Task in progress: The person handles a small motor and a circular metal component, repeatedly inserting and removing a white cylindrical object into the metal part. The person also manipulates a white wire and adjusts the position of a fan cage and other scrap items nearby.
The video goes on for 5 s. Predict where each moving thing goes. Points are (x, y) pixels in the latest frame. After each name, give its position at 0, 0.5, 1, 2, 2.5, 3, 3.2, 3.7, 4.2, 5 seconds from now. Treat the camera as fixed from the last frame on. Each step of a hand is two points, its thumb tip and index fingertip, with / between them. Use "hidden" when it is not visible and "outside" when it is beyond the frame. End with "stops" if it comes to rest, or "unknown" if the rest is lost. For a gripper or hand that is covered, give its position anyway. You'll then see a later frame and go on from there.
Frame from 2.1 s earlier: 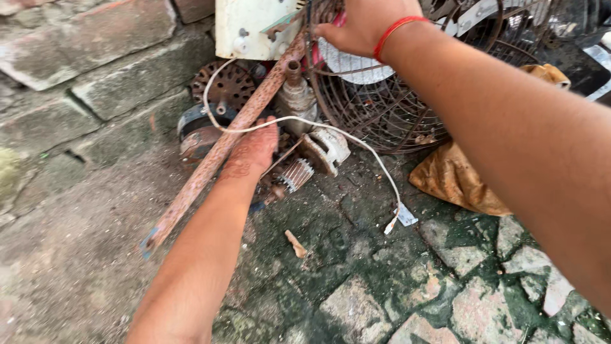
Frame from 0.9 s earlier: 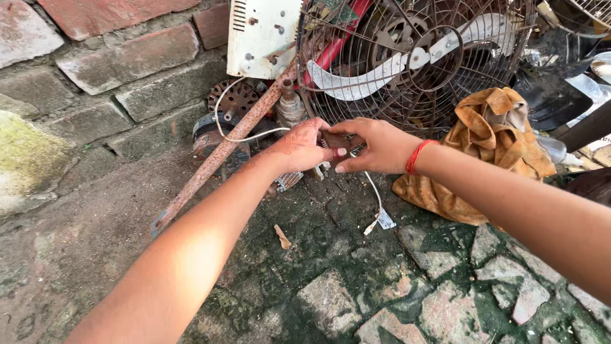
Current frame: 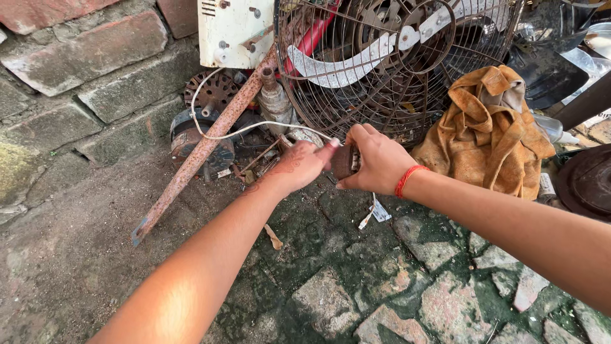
small rusty metal motor block: (345, 161) (345, 150) (328, 133) (356, 155) (345, 158) (339, 165) (339, 170) (344, 172) (343, 177) (336, 175)
left hand: (337, 146)/(327, 167) (355, 150)/(343, 144) (340, 144)/(318, 125) (361, 185)/(351, 144) (348, 181)/(337, 150) (338, 184)/(334, 154) (334, 187)/(336, 152) (329, 202)/(325, 161) (330, 203)/(327, 165) (332, 199)/(328, 162)
right hand: (340, 187)/(353, 144) (346, 174)/(343, 131) (358, 175)/(347, 143) (359, 183)/(357, 151) (363, 163)/(358, 150) (341, 158)/(338, 165) (341, 166)/(339, 163) (342, 196)/(339, 158) (341, 202)/(341, 159) (341, 199)/(337, 154)

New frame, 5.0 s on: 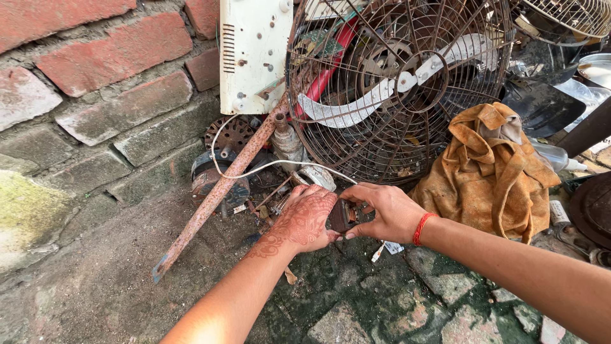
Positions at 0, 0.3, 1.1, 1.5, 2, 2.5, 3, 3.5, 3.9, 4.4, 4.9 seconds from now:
small rusty metal motor block: (342, 216) (337, 221) (341, 226) (357, 207) (348, 219) (343, 223) (331, 219) (348, 208) (347, 201) (342, 214) (334, 218)
left hand: (340, 238)/(334, 203) (324, 236)/(334, 200) (327, 247)/(339, 201) (337, 249)/(329, 184) (342, 245)/(339, 199) (338, 242)/(340, 204) (319, 239)/(332, 200) (329, 233)/(340, 197) (348, 228)/(328, 170) (360, 236)/(340, 192) (346, 245)/(331, 188)
right hand: (348, 239)/(342, 196) (355, 238)/(342, 202) (343, 232)/(344, 221) (354, 229)/(357, 199) (356, 242)/(352, 203) (355, 239)/(351, 205) (366, 216)/(362, 202) (339, 225)/(342, 202) (348, 226)/(350, 188) (354, 236)/(343, 201) (354, 210)/(364, 205)

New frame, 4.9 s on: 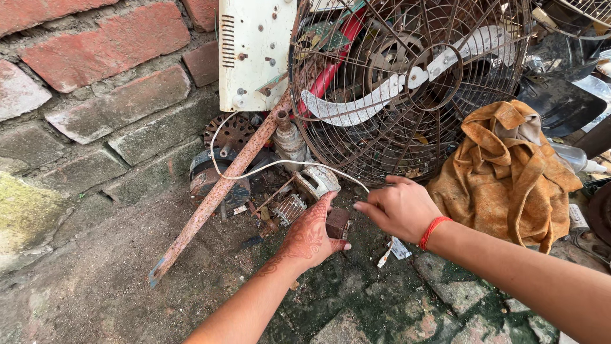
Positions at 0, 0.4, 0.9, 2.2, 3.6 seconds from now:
small rusty metal motor block: (338, 223) (349, 227) (365, 244) (363, 258) (364, 260)
left hand: (351, 250)/(335, 190) (353, 256)/(343, 196) (331, 258)/(337, 225) (351, 166)/(348, 175) (327, 252)/(318, 230)
right hand: (359, 214)/(369, 209) (343, 242)/(357, 230) (358, 260)/(376, 246) (390, 253)/(368, 230) (384, 261)/(363, 244)

